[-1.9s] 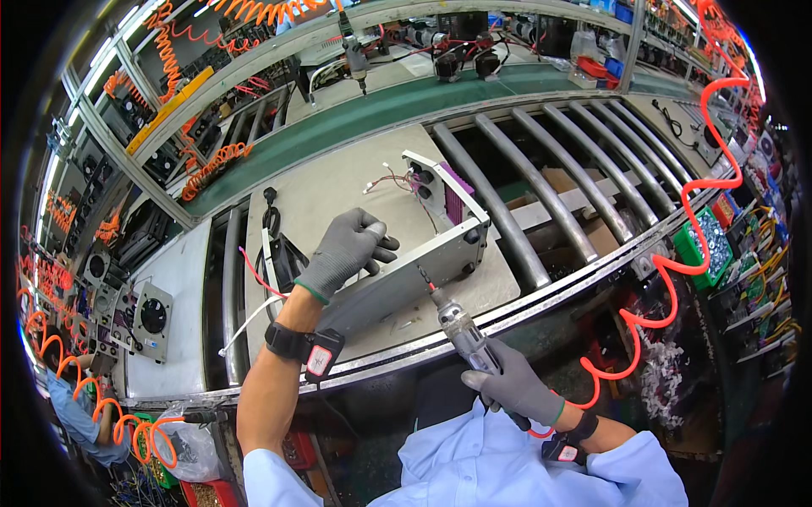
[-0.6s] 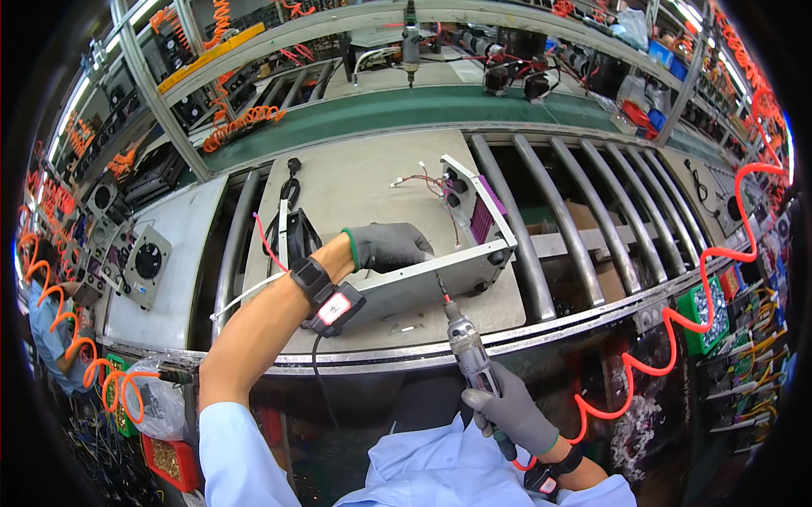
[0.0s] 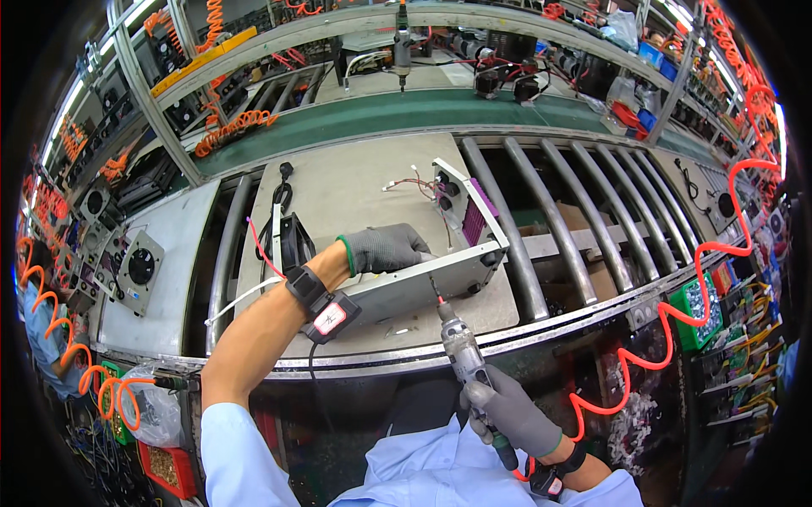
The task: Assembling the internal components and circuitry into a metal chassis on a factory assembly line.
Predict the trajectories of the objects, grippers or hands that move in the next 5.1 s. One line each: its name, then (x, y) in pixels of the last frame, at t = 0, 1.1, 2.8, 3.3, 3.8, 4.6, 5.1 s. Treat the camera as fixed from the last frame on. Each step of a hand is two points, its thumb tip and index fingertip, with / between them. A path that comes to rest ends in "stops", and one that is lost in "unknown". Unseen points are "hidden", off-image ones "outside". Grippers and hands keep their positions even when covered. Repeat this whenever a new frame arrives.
silver pneumatic screwdriver with red hose: (466, 355) (479, 383) (461, 366) (455, 366) (451, 372) (450, 370) (473, 381)
left hand: (435, 262)/(425, 273) (418, 318)/(411, 318) (394, 323)/(398, 310) (410, 244)/(407, 251) (419, 297)/(422, 296) (418, 295)/(414, 299) (434, 328)/(431, 318)
right hand: (465, 386)/(468, 395) (473, 413)/(477, 400) (458, 393)/(462, 389) (451, 393)/(455, 392) (448, 400)/(451, 394) (444, 397)/(447, 393) (467, 412)/(471, 402)

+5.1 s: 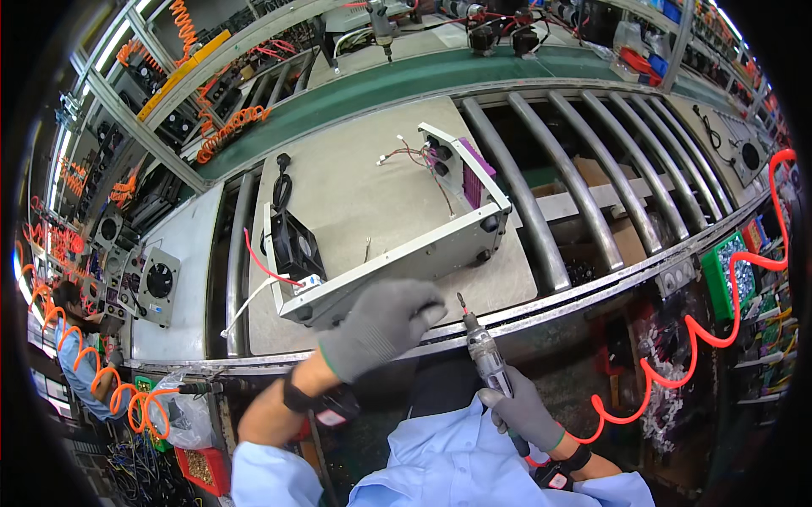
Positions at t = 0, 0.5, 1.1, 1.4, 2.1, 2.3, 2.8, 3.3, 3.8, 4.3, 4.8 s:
silver pneumatic screwdriver with red hose: (488, 361) (468, 378) (448, 390) (463, 374) (433, 370) (420, 368) (409, 364) (402, 365) (399, 368) (457, 370) (452, 365)
left hand: (436, 310)/(433, 299) (413, 307)/(417, 308) (395, 329)/(407, 334) (403, 317)/(399, 299) (368, 326)/(366, 316) (316, 296)/(326, 286) (353, 264)/(352, 267) (362, 266)/(357, 271) (349, 265)/(343, 275) (397, 305)/(397, 298) (394, 315)/(394, 307)
right hand: (481, 395)/(487, 383) (466, 416)/(475, 397) (451, 428)/(454, 413) (463, 409)/(467, 395) (432, 409)/(438, 389) (415, 405)/(423, 386) (404, 404)/(414, 390) (402, 406)/(411, 400) (393, 403)/(401, 396) (449, 399)/(459, 394) (452, 393)/(456, 393)

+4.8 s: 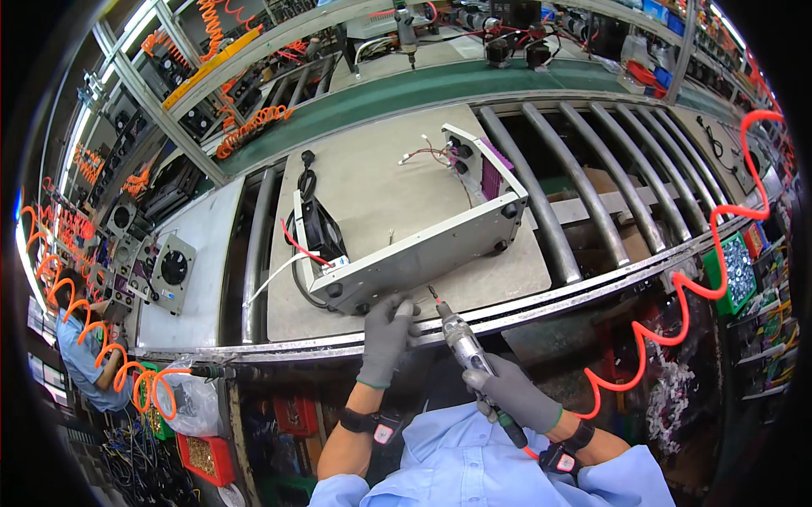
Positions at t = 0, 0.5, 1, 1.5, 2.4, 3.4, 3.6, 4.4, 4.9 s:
silver pneumatic screwdriver with red hose: (467, 351) (463, 369) (460, 373) (467, 369) (438, 358) (427, 358) stops
left hand: (410, 305)/(411, 298) (406, 306)/(418, 304) (398, 298)/(412, 305) (412, 301)/(410, 306) (358, 231)/(360, 234) (387, 278)/(382, 278) (386, 277)/(381, 275) (394, 281)/(393, 278) (395, 279)/(398, 274)
right hand: (468, 378)/(470, 380) (468, 406)/(470, 396) (466, 413)/(468, 397) (469, 406)/(473, 393) (431, 384)/(439, 379) (425, 386)/(429, 383) stops

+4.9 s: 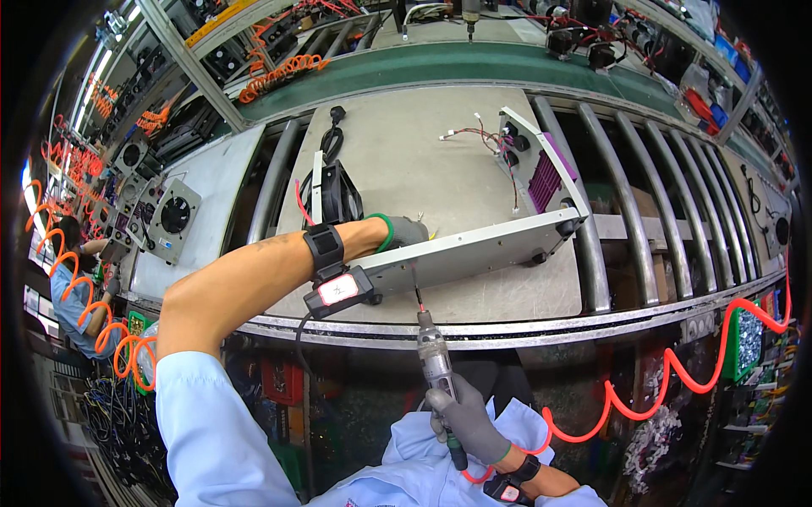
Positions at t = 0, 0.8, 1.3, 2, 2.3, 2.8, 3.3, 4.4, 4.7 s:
silver pneumatic screwdriver with red hose: (436, 363) (430, 359) (427, 358) (432, 358) (510, 391) (665, 376) hidden hidden hidden
metal chassis with fan and wires: (457, 257) (457, 257) (457, 257) (455, 248) (453, 251) (459, 227) (440, 261) stops
green circuit board with blue capacitors: hidden hidden hidden hidden hidden hidden hidden (223, 505) (202, 493)
left hand: (413, 267)/(416, 259) (409, 263)/(411, 258) (408, 256)/(407, 253) (410, 249)/(405, 246) (453, 200)/(419, 214) (411, 235)/(403, 219) (433, 310)/(437, 285) (220, 496)/outside (197, 490)/(184, 482)
right hand: (428, 393)/(432, 392) (422, 389)/(425, 388) (417, 387)/(418, 387) (419, 391)/(428, 384) (513, 436)/(517, 399) (656, 377)/(672, 384) (689, 344)/(698, 332) (479, 297)/(473, 270) (485, 306)/(488, 271)

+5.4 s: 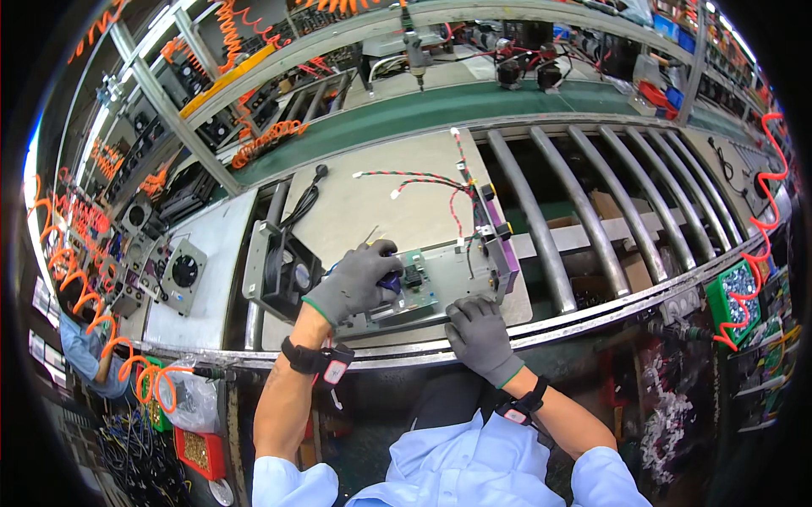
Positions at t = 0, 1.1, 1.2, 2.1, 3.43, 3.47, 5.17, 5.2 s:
green circuit board with blue capacitors: (400, 289) (403, 287) (405, 288) (419, 287) (393, 278) stops
pneumatic screwdriver with orange hose: (414, 51) (414, 51) (414, 51) (414, 51) (414, 51) (414, 51) (404, 48) (387, 46)
left hand: (390, 294)/(399, 270) (393, 294)/(405, 270) (396, 294)/(406, 269) (407, 296)/(417, 276) (402, 361)/(390, 338) (400, 360)/(387, 335) (416, 370)/(417, 354) (417, 367)/(419, 350)
right hand: (452, 327)/(451, 310) (451, 307)/(436, 280) (454, 305)/(435, 279) (462, 306)/(443, 281) (415, 297)/(405, 261) (404, 293)/(395, 255) (394, 60)/(408, 60) (386, 65)/(399, 64)

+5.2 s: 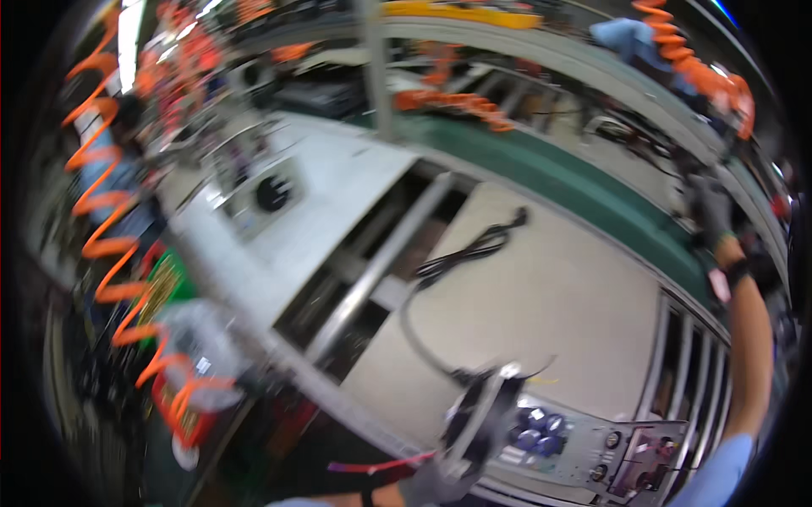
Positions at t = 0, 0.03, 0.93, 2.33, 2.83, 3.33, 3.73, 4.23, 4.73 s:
pneumatic screwdriver with orange hose: (704, 196) (707, 193) (780, 358) (610, 479) (607, 499) (598, 505) (599, 496) (601, 495) (572, 485)
small round white dish of fasteners: (185, 452) (185, 452) (182, 427) (487, 480) (499, 496) stops
left hand: (467, 481)/(479, 469) (470, 479)/(483, 467) (192, 427)/(165, 419) (477, 483)/(494, 452) (491, 499)/(504, 483) (494, 502)/(511, 482) stops

